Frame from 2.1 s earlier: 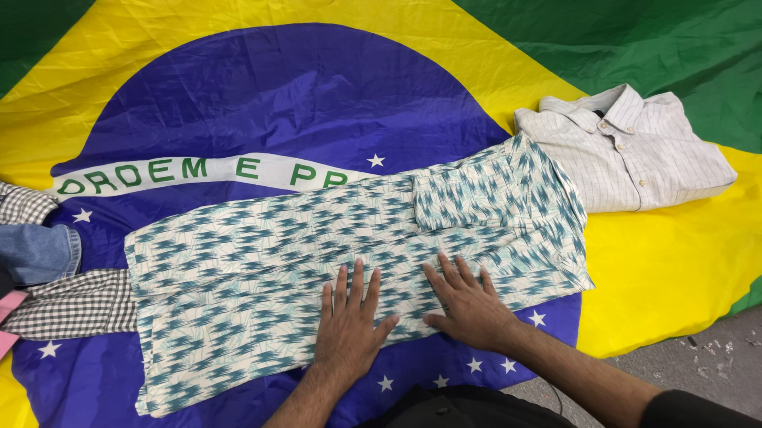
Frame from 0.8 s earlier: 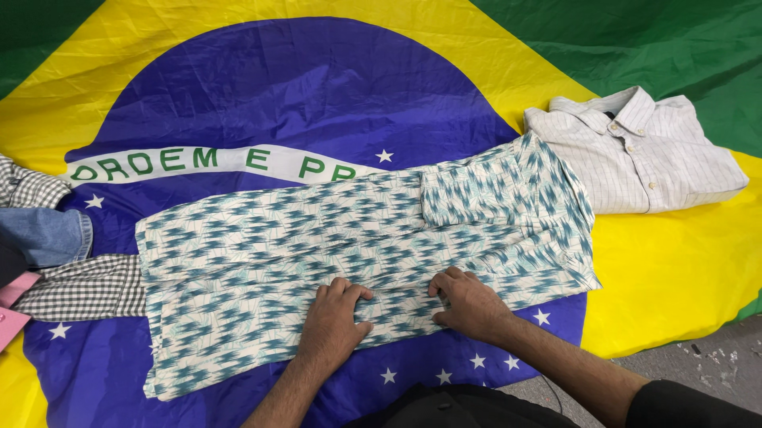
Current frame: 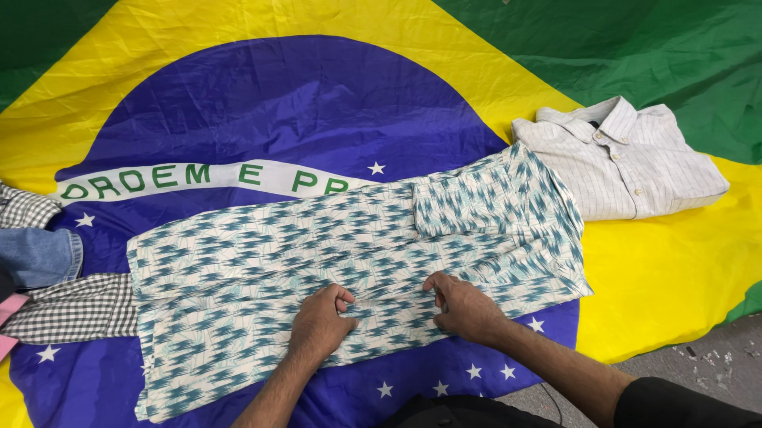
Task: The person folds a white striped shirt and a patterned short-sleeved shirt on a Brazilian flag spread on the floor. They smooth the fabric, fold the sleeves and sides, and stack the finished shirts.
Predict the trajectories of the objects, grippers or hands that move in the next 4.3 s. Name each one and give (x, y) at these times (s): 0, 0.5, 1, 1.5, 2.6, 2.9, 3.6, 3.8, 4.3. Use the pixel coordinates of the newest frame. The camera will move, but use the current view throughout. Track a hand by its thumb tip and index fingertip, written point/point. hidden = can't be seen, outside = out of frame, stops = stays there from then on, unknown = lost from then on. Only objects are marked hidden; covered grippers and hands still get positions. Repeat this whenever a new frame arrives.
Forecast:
left hand: (356, 326)/(349, 305) (352, 306)/(349, 306) (356, 304)/(350, 305) (355, 306)/(347, 308) (354, 311)/(355, 295) (348, 310)/(344, 301) (208, 294)/(171, 279) (181, 288)/(126, 311) (183, 281)/(162, 304)
right hand: (443, 322)/(431, 291) (441, 322)/(428, 275) (440, 323)/(427, 277) (440, 323)/(428, 277) (440, 322)/(428, 276) (442, 321)/(427, 275) (443, 320)/(431, 274) (444, 321)/(432, 274) (449, 319)/(439, 272)

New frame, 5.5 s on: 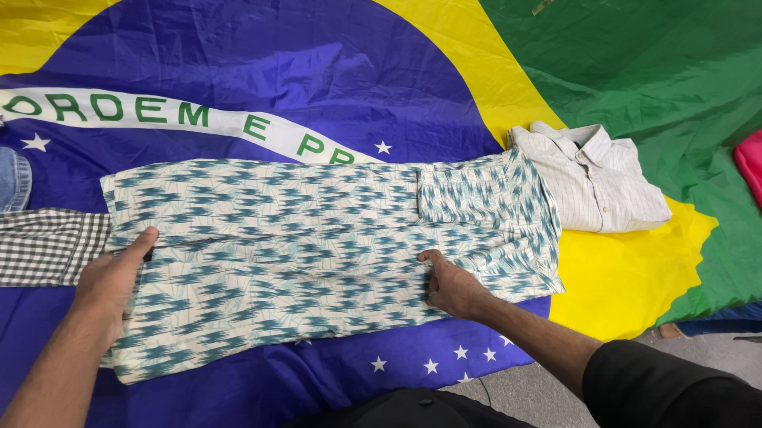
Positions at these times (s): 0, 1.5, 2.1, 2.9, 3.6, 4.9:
teal and white patterned shirt: (343, 250) (355, 244) (363, 244) (361, 243) (385, 242) (381, 235)
left hand: (150, 233)/(144, 262) (212, 173)/(203, 175) (177, 199)/(168, 196) (171, 262)/(167, 275) (185, 205)/(201, 221) (192, 178)/(184, 169)
right hand: (426, 306)/(424, 258) (373, 245)/(377, 236) (348, 236)/(343, 244) (289, 233)/(285, 239) (224, 269)/(230, 267) (239, 270)/(238, 274)

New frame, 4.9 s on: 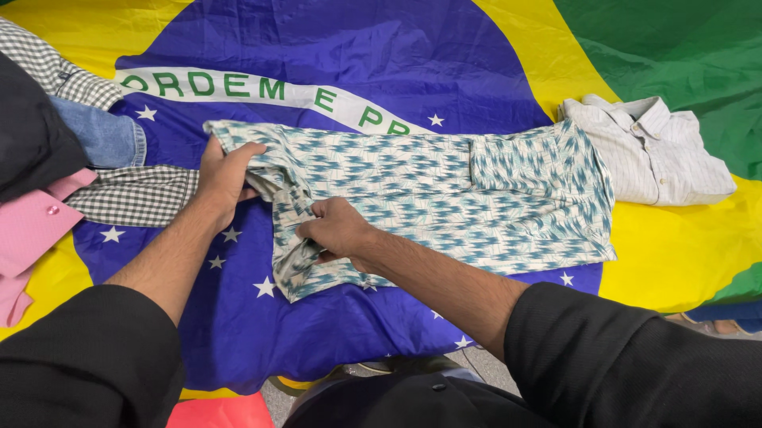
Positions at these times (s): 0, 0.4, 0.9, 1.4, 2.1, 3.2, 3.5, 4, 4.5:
teal and white patterned shirt: (429, 204) (459, 206) (451, 202) (455, 212) (449, 210) (452, 214) (450, 216) (453, 217) (453, 226)
left hand: (259, 147)/(251, 141) (361, 117)/(352, 99) (419, 170)/(416, 150) (399, 264)/(370, 221) (397, 231)/(401, 209) (384, 240)/(367, 210) (381, 245)/(364, 215) (387, 216)/(366, 180) (363, 160)/(356, 149)
right hand: (300, 231)/(299, 236) (372, 212)/(368, 217) (446, 241)/(441, 248) (431, 232)/(437, 228) (430, 231)/(431, 237) (412, 280)/(433, 233) (433, 243)/(442, 235) (438, 239)/(441, 234) (437, 268)/(434, 268)

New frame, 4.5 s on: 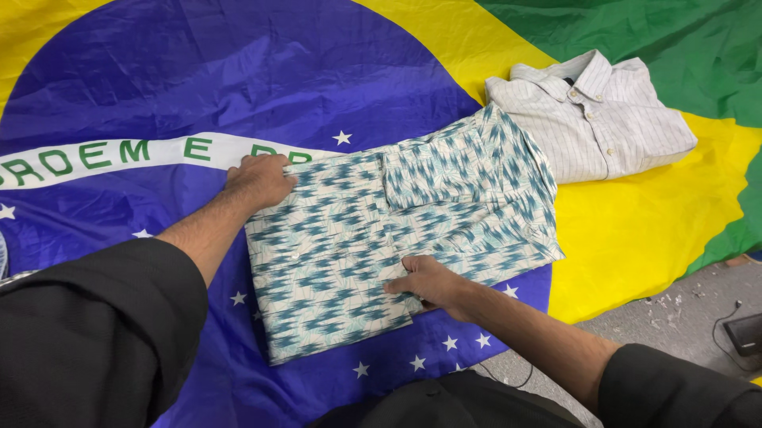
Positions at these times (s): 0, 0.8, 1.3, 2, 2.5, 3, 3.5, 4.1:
teal and white patterned shirt: (402, 233) (394, 232) (395, 230) (401, 232) (399, 234) (440, 214) (460, 198) (423, 190)
left hand: (294, 181)/(287, 168) (316, 220)/(290, 191) (307, 214)/(279, 185) (339, 253)/(313, 220) (279, 232)/(277, 230) (333, 172)/(337, 183) (408, 116)/(405, 144) (456, 122)/(442, 134)
right hand: (387, 287)/(388, 285) (394, 302)/(401, 302) (399, 312)/(419, 304) (384, 322)/(382, 306) (352, 299)/(354, 276) (350, 256)/(356, 247) (451, 212)/(436, 216) (471, 214)/(463, 210)

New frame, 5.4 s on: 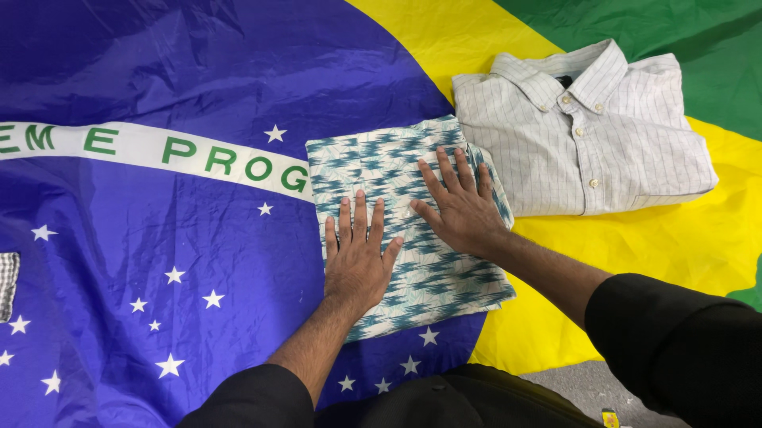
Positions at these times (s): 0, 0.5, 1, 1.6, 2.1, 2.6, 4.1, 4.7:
teal and white patterned shirt: (407, 228) (407, 228) (403, 224) (419, 246) (506, 283) (362, 267) (329, 301) (329, 301)
left hand: (397, 241)/(378, 202) (473, 303)/(461, 246) (457, 312)/(461, 246) (444, 259)/(448, 210) (461, 152)/(461, 96) (272, 225)/(290, 219) (334, 216)/(326, 226) (333, 227)/(328, 228)
right hand: (416, 207)/(424, 163) (453, 214)/(452, 177) (478, 236)/(499, 230) (481, 200)/(465, 218) (474, 203)/(445, 226) (471, 217)/(460, 221) (347, 226)/(346, 234) (343, 228)/(352, 238)

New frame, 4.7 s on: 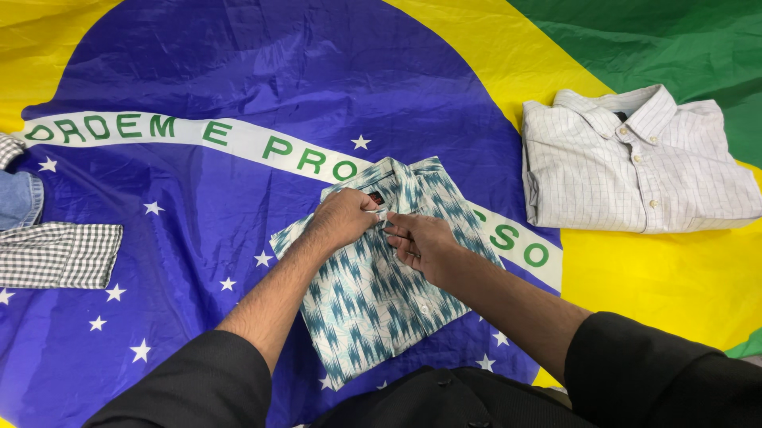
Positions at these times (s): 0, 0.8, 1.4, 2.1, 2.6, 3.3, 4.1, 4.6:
left hand: (376, 218)/(371, 219) (369, 229)/(370, 218) (382, 221)/(369, 223) (384, 218)/(381, 225) (385, 216)/(383, 223) (387, 227)/(387, 228) (383, 228)/(379, 225) (383, 226)/(383, 235)
right hand: (389, 217)/(395, 227) (398, 229)/(399, 233) (394, 231)/(402, 233) (395, 228)/(399, 230) (397, 221)/(398, 226) (397, 227)/(400, 232) stops

